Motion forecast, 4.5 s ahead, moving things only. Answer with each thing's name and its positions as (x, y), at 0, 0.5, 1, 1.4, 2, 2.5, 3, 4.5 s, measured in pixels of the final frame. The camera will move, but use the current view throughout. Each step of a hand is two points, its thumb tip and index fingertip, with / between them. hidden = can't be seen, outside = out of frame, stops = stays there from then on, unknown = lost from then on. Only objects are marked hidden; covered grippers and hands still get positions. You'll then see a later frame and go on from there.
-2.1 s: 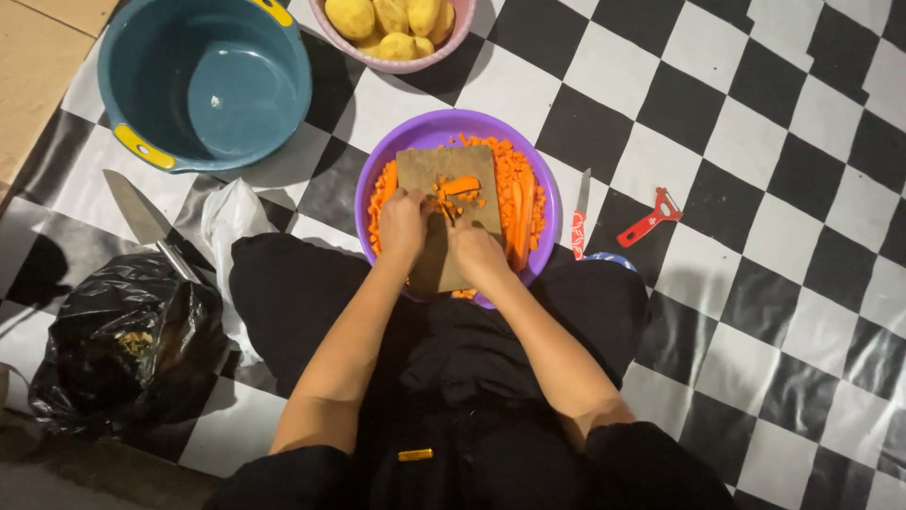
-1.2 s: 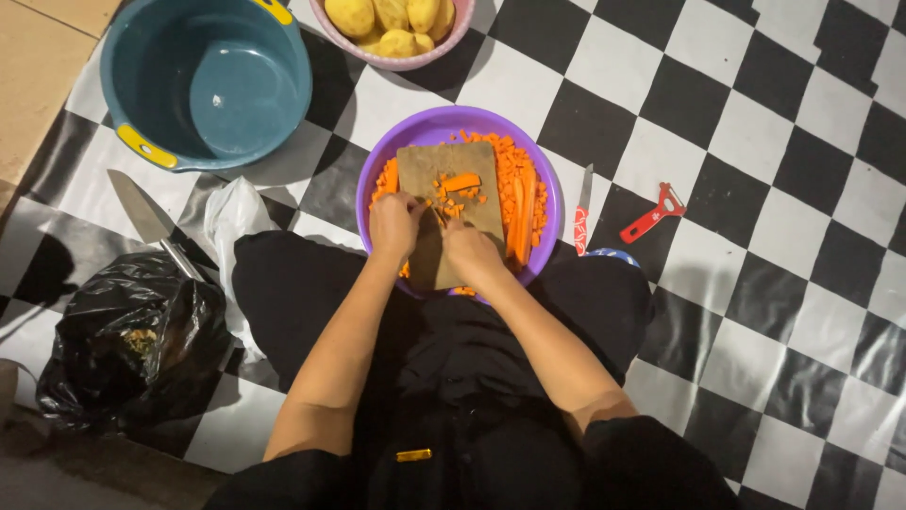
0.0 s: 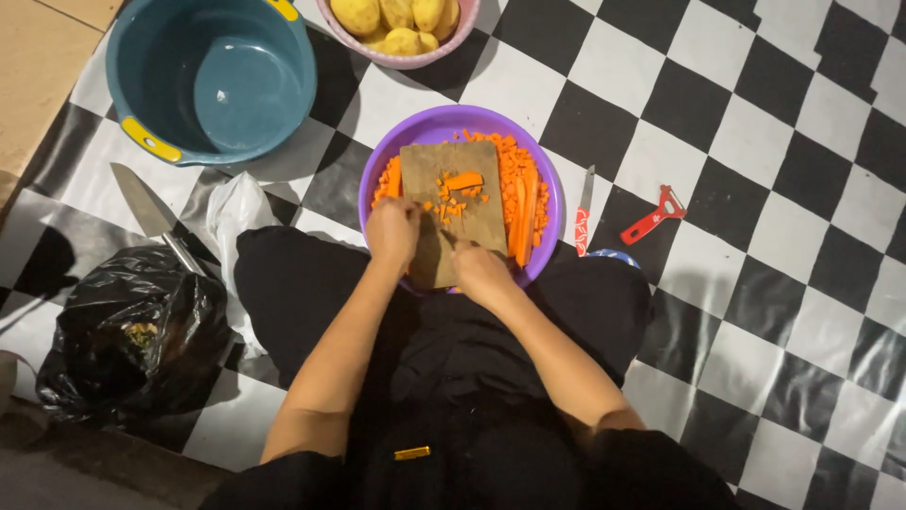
small knife with dark red handle: (449, 239) (459, 222) (463, 231) (432, 241) (444, 231) (442, 241) (456, 233) (441, 196)
long peeled carrot: (394, 177) (394, 177) (394, 177) (385, 192) (387, 192) (387, 177) (386, 170) (434, 212)
left hand: (417, 214)/(416, 214) (437, 219)/(433, 211) (435, 219)/(432, 219) (387, 200)/(376, 197) (389, 196)/(377, 198) (385, 203)/(374, 188) (379, 165)/(350, 137) (428, 207)/(431, 202)
right hand: (454, 255)/(464, 260) (462, 238)/(471, 241) (470, 244)/(476, 250) (424, 244)/(434, 252) (427, 225)/(436, 233) (426, 238)/(434, 241) (444, 240)/(448, 247) (437, 202)/(444, 204)

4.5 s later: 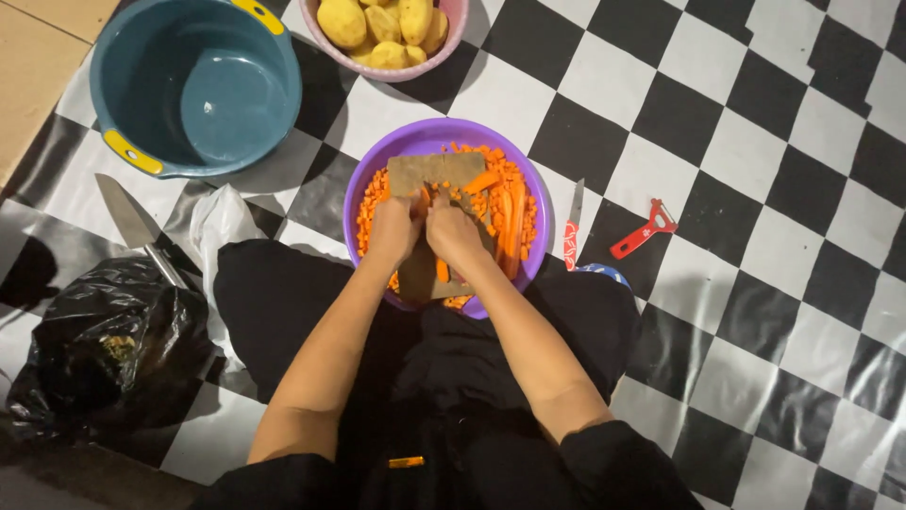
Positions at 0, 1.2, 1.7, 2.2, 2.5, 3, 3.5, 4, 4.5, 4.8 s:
small knife with dark red handle: (436, 203) (467, 296) (435, 213) (436, 210) (436, 215) (453, 276) (456, 256) (434, 218) (450, 269) (459, 279)
long peeled carrot: (429, 220) (435, 232) (424, 218) (423, 213) (421, 214) (439, 234) (439, 235) (430, 211) (438, 228) (444, 240)
right hand: (432, 208)/(439, 210) (465, 303)/(473, 308) (431, 220)/(437, 224) (432, 215)/(437, 222) (432, 222)/(438, 224) (453, 281)/(454, 288) (454, 264)/(458, 257) (432, 229)/(432, 227) (454, 280)/(452, 281) (459, 293)/(467, 296)

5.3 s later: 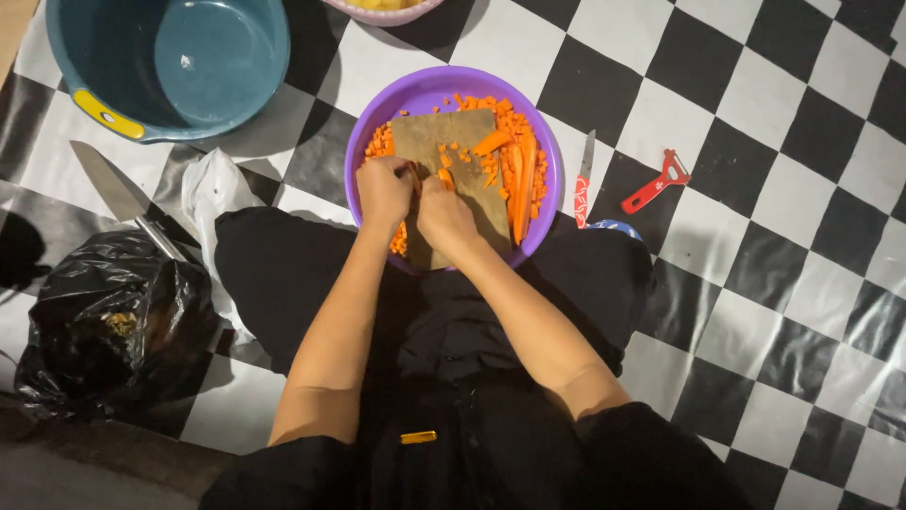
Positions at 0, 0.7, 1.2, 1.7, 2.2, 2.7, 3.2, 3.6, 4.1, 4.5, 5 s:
small knife with dark red handle: (428, 184) (430, 199) (471, 227) (468, 222) (479, 241) (466, 240) (477, 269) (478, 261) (479, 250) (488, 187) (474, 187)
long peeled carrot: (442, 180) (447, 190) (452, 205) (446, 188) (448, 198) (445, 191) (447, 196) (442, 196) (431, 148) (445, 184) (448, 179)
left hand: (408, 175)/(412, 165) (409, 173)/(409, 161) (435, 186)/(411, 160) (435, 179)/(413, 152) (438, 177)/(417, 160) (435, 179)/(420, 165) (435, 178)/(419, 162) (426, 174)/(400, 168) (436, 164)/(416, 154) (444, 205)/(431, 166) (444, 199)/(436, 164)
right hand: (427, 201)/(433, 196) (437, 218)/(438, 218) (453, 252)/(475, 246) (465, 239)/(476, 245) (477, 256)/(488, 262) (467, 253)/(475, 258) (476, 282)/(482, 289) (477, 274)/(486, 279) (475, 266)/(477, 280) (486, 204)/(495, 207) (465, 200)/(472, 206)

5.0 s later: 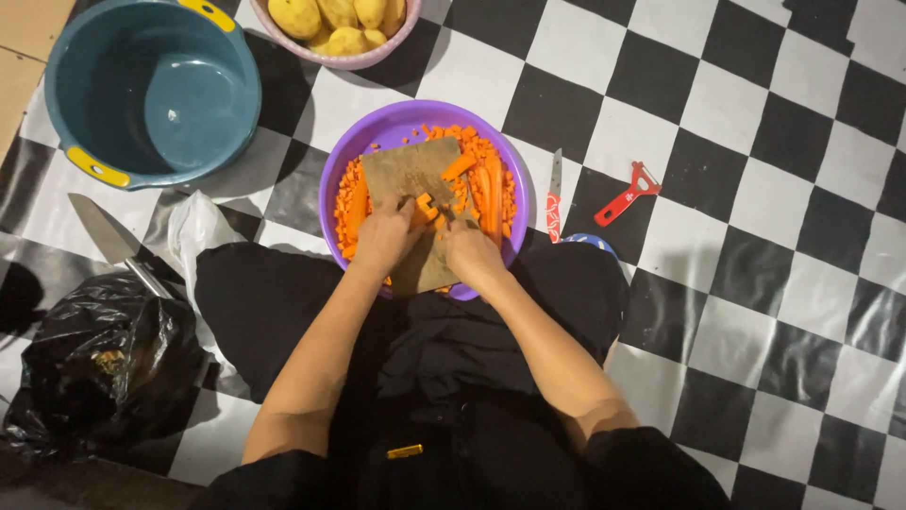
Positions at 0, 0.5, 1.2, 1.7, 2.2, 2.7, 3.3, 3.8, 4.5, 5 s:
small knife with dark red handle: (449, 218) (450, 199) (443, 209) (436, 195) (440, 204) (442, 218) (431, 189) (430, 202) (440, 220) (429, 201)
left hand: (421, 231)/(411, 200) (417, 214)/(414, 185) (410, 210)/(410, 185) (416, 214)/(415, 193) (411, 213)/(413, 196) (409, 211)/(409, 192) (403, 212)/(407, 183) (407, 213)/(417, 188) (409, 211)/(410, 193) (415, 213)/(414, 197)
right hand: (441, 231)/(450, 236) (450, 214)/(459, 218) (451, 226)/(455, 229) (439, 207)/(445, 212) (438, 218)/(447, 223) (442, 236)/(454, 242) (436, 197)/(442, 205) (434, 212)/(442, 218) (445, 233)/(450, 239) (431, 212)/(440, 217)

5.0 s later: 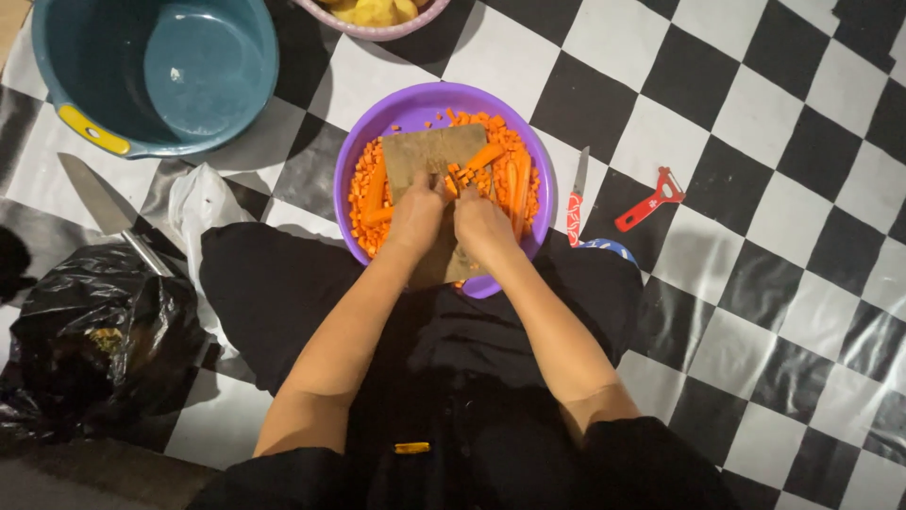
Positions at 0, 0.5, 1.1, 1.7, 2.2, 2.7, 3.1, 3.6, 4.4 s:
small knife with dark red handle: (460, 191) (459, 193) (453, 194) (450, 197) (455, 204) (456, 218) (448, 201) (442, 200) (463, 220)
long peeled carrot: (446, 194) (444, 194) (440, 192) (436, 195) (433, 196) (435, 191) (431, 193) (428, 192) (436, 201)
left hand: (439, 201)/(439, 184) (435, 197)/(438, 184) (433, 198)/(437, 183) (428, 198)/(430, 189) (441, 205)/(428, 186) (437, 206)/(425, 198) (425, 198)/(418, 194) (420, 195)/(420, 190) (441, 208)/(431, 205)
right hand: (463, 203)/(468, 208) (467, 207)/(465, 209) (455, 205)/(461, 208) (455, 204)/(458, 211) (462, 219)/(465, 223) (465, 233)/(467, 240) (446, 211)/(454, 216) (443, 211)/(449, 216) (466, 239)/(472, 244)

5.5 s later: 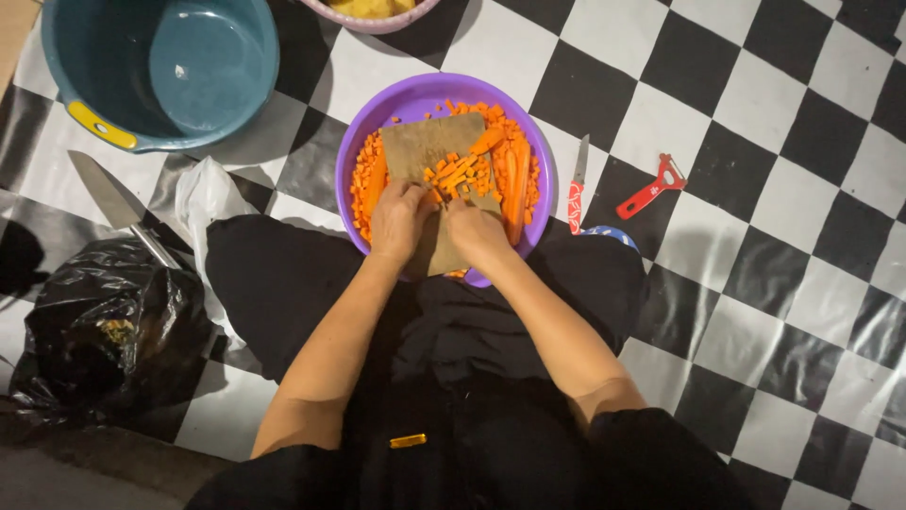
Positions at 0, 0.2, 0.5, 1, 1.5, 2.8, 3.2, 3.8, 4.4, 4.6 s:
left hand: (438, 207)/(426, 198) (434, 206)/(424, 197) (428, 209)/(420, 201) (425, 206)/(419, 204) (428, 205)/(419, 205) (434, 205)/(424, 196) (430, 204)/(422, 198) (427, 205)/(420, 202) (423, 203)/(414, 204) (418, 207)/(411, 204)
right hand: (454, 215)/(459, 219) (447, 210)/(454, 218) (451, 210)/(458, 218) (452, 222)/(461, 226) (454, 227)/(458, 231) (458, 230)/(468, 234) (440, 214)/(449, 219) (438, 215)/(446, 212) (437, 219)/(448, 221) (440, 227)/(452, 231)

